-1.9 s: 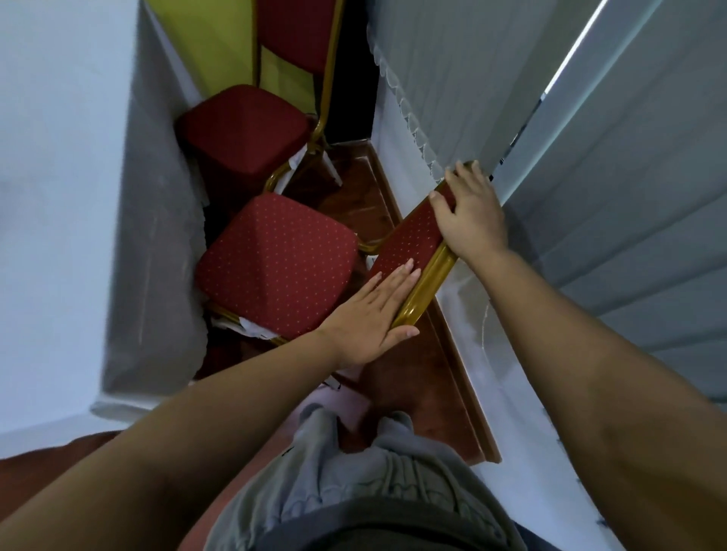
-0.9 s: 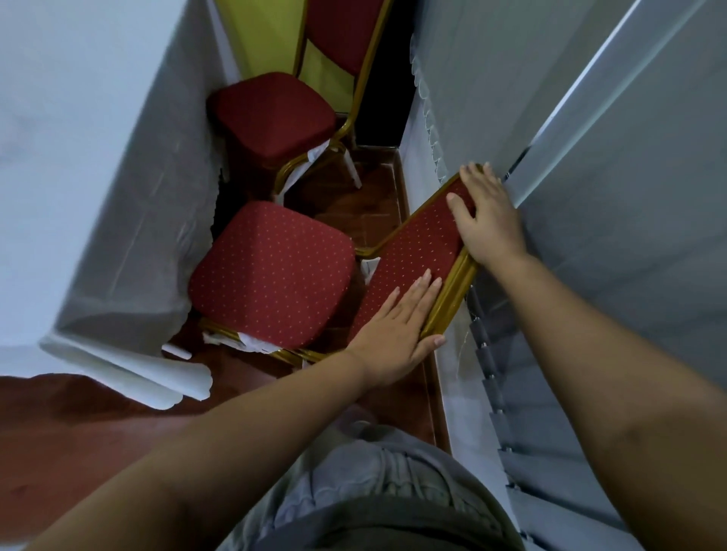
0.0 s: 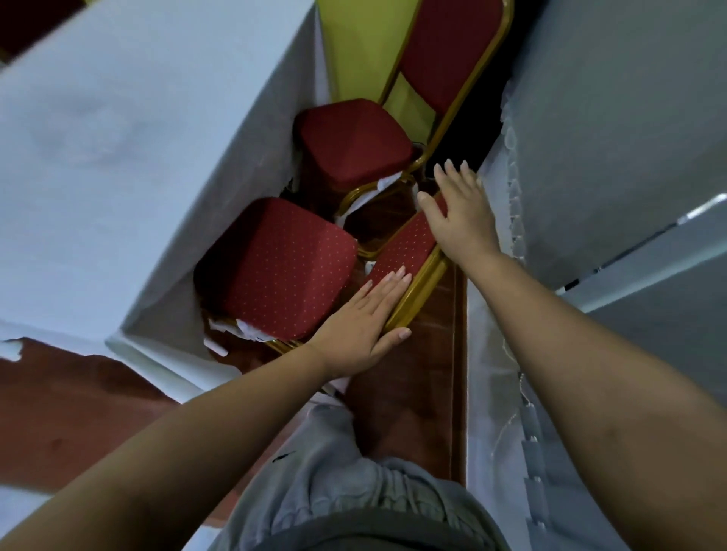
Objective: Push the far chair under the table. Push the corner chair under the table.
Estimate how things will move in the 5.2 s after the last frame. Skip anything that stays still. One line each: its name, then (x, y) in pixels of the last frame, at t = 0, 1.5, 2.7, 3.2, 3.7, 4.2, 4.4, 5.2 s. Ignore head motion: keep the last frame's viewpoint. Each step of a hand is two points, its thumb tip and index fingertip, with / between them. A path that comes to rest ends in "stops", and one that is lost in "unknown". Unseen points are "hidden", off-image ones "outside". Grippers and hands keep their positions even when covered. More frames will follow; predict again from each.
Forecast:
red padded chair with gold frame: (332, 278) (308, 249) (280, 232) (274, 224) (286, 213) (263, 249) stops
left hand: (409, 326)/(407, 274) (408, 219)/(396, 196) (329, 184)/(294, 172) (304, 177)/(271, 164) (344, 156)/(311, 131) (413, 124)/(389, 101) (414, 111)/(391, 92) (403, 48)/(384, 33)
right hand: (423, 191)/(439, 165) (393, 130)/(383, 116) (343, 130)/(325, 115) (321, 120)/(304, 107) (361, 125)/(348, 99) (434, 113)/(433, 88) (441, 104)/(443, 80) (440, 26)/(449, 7)

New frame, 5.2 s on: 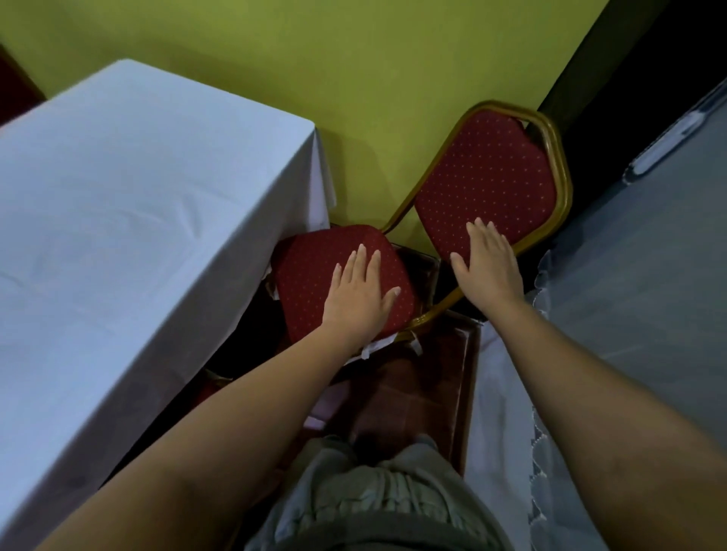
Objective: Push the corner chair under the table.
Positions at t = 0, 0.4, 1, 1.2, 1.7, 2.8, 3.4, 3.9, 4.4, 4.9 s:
red padded chair with gold frame: (415, 244) (415, 244) (415, 244) (415, 244) (402, 255) (373, 280) (375, 288) (365, 290) (335, 295) (325, 294)
left hand: (394, 283)/(371, 247) (416, 256)/(393, 227) (519, 199)/(488, 177) (547, 199)/(511, 173) (581, 201)/(529, 165) (527, 268)/(504, 213) (546, 262)/(511, 227) (529, 293)/(504, 252) (458, 327)/(428, 285) (406, 310)/(359, 288)
right hand: (457, 249)/(475, 220) (477, 209)/(492, 181) (523, 131)/(531, 104) (516, 126)/(521, 101) (512, 124)/(516, 102) (502, 167)/(485, 153) (507, 191)/(496, 166) (501, 193)/(478, 179) (453, 229)/(430, 209) (430, 231)/(405, 215)

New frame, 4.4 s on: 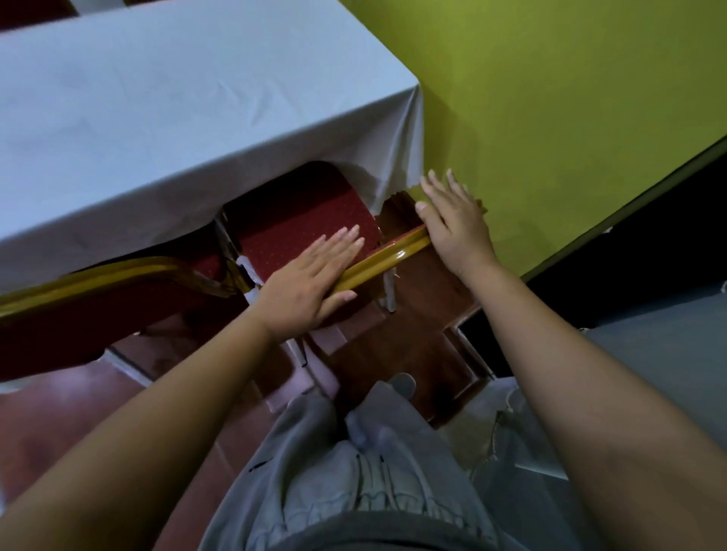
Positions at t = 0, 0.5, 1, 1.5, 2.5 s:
red padded chair with gold frame: (346, 244) (337, 238) (337, 239) (316, 229) (311, 205)
left hand: (356, 288)/(355, 236) (309, 236)/(297, 203) (314, 243)/(302, 217) (263, 212)/(257, 186) (254, 175)/(246, 142)
right hand: (420, 202)/(423, 178) (393, 189)/(391, 169) (412, 188)/(398, 173) (378, 169)/(368, 155) (363, 127)/(360, 106)

